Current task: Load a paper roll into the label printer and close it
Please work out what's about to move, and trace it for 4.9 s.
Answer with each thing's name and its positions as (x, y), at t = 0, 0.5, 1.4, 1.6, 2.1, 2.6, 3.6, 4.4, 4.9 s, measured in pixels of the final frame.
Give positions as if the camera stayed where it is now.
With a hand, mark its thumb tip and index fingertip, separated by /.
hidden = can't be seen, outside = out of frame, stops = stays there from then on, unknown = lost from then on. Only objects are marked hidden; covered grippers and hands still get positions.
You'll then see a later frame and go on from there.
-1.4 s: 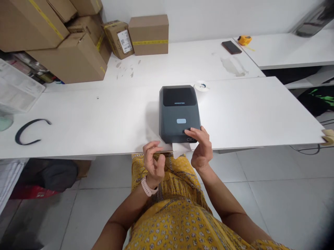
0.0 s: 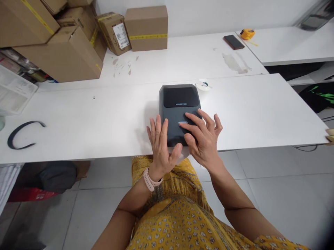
dark grey label printer: (180, 115) (183, 113) (180, 96) (180, 93) stops
small white paper roll: hidden hidden (178, 118) (178, 118) (175, 117) (176, 116) (285, 106) (209, 109) (209, 109)
left hand: (180, 144)/(167, 120) (171, 145)/(161, 124) (168, 115)/(160, 105) (169, 115)/(160, 97) (164, 117)/(161, 96) (162, 118)/(159, 96) stops
right hand: (186, 132)/(180, 126) (214, 136)/(213, 115) (192, 44)/outside (188, 70)/(181, 51) (178, 112)/(175, 113) (176, 112)/(173, 114) (271, 105)/(289, 100) (218, 92)/(224, 83) (199, 97)/(199, 82)

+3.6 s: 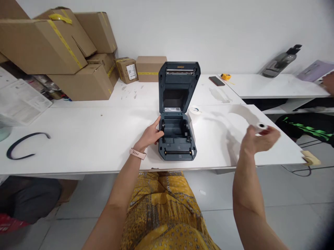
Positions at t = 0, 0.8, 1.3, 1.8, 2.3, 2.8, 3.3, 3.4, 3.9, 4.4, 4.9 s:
dark grey label printer: (176, 115) (177, 114) (176, 114) (176, 114) (175, 111) (175, 110) (174, 114) (174, 117) (176, 133) (179, 134) (178, 131)
small white paper roll: (259, 129) (201, 129) stops
large white label roll: (195, 112) (195, 112) (194, 112) (185, 118) (174, 126) (172, 127) (174, 129) (174, 129) hidden hidden hidden
left hand: (162, 134)/(159, 116) (162, 134)/(159, 117) (162, 133)/(159, 117) (162, 134)/(159, 117) (163, 135)/(159, 117) (162, 135)/(160, 118) (164, 133)/(159, 117) (165, 133)/(158, 119) (150, 138)/(149, 129) (196, 133)/(189, 105) (204, 141)/(200, 110)
right hand: (250, 128)/(261, 125) (207, 116)/(210, 109) (193, 119)/(192, 108) unknown

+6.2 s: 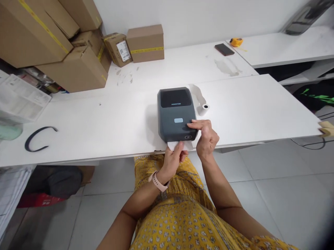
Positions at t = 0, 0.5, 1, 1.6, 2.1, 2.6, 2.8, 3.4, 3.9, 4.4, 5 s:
dark grey label printer: (177, 115) (176, 112) (173, 105) (175, 108) (175, 114) (175, 112) (176, 104) (174, 92) stops
left hand: (184, 138)/(184, 151) (187, 144)/(189, 163) (183, 138)/(165, 111) (179, 137)/(164, 114) (173, 139)/(157, 119) (172, 138)/(158, 114) (151, 116)/(148, 95) (163, 119)/(159, 111) (162, 120)/(160, 113) (164, 116)/(159, 108) (163, 119)/(165, 114)
right hand: (206, 127)/(188, 127) (194, 124)/(180, 120) (188, 127)/(177, 118) (190, 128)/(187, 113) (200, 131)/(198, 113) (201, 130)/(198, 109) (203, 110)/(198, 83) (185, 3)/(187, 8) (171, 92)/(169, 88) (168, 116)/(168, 104) (170, 118)/(165, 105)

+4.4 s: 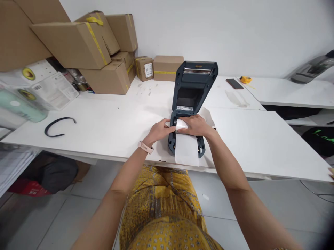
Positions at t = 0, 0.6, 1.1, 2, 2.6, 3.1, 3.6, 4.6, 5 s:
small white paper roll: (212, 130) (212, 130) (212, 130) (212, 130) (211, 130) (308, 136) (184, 129) stops
large white label roll: (184, 126) (184, 126) (252, 149) (222, 140) stops
left hand: (175, 129)/(172, 121) (173, 131)/(176, 127) (174, 131)/(176, 126) (173, 131)/(177, 125) (174, 131)/(177, 124) (174, 131)/(177, 123) (174, 131)/(177, 124) (180, 137)/(187, 126) (186, 144)/(187, 147)
right hand: (178, 130)/(179, 119) (180, 132)/(178, 120) (253, 159)/(245, 131) (218, 138)/(218, 130) (209, 133)/(210, 128) (295, 136)/(269, 135) (183, 131)/(180, 128) unknown

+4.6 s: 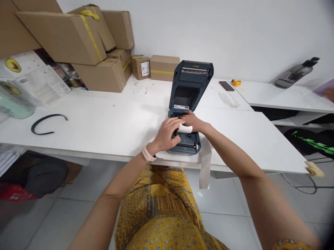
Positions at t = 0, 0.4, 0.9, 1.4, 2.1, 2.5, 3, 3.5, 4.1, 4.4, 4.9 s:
dark grey label printer: (186, 108) (186, 108) (189, 113) (186, 126) (186, 125) (187, 126) (187, 128) (186, 127) (189, 122) (188, 113) (188, 109)
left hand: (178, 134)/(185, 123) (184, 140)/(184, 143) (183, 148)/(186, 148) (181, 158)/(186, 158) (184, 152)/(185, 140) (174, 158)/(180, 166) (191, 152)/(188, 165) (164, 145)/(167, 143) (168, 126)/(166, 118) (173, 125)/(170, 116) (174, 125)/(171, 114)

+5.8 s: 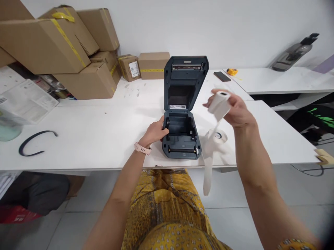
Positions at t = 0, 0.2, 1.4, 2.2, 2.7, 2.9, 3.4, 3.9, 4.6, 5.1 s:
dark grey label printer: (182, 111) (182, 111) (180, 110) (179, 111) (179, 111) (180, 111) (182, 115) (183, 132) stops
small white paper roll: (220, 103) (219, 105) (199, 116) stops
large white label roll: (217, 139) (217, 139) (214, 133) (178, 128) (178, 128) (179, 127) (179, 127) hidden hidden hidden
left hand: (166, 131)/(169, 118) (166, 131)/(167, 117) (165, 132)/(168, 119) (169, 130)/(166, 117) (166, 129)/(162, 119) (158, 133)/(157, 125) (157, 138)/(159, 134) (167, 143)/(167, 126) (207, 128)/(200, 113) (171, 145)/(171, 146)
right hand: (218, 108)/(208, 97) (221, 105)/(218, 96) (219, 149)/(199, 127) (179, 136)/(177, 128) (177, 133)/(172, 121) (181, 102)/(181, 103) (222, 69)/(200, 71) (207, 154)/(190, 144) (203, 156)/(190, 147) (203, 155)/(189, 145)

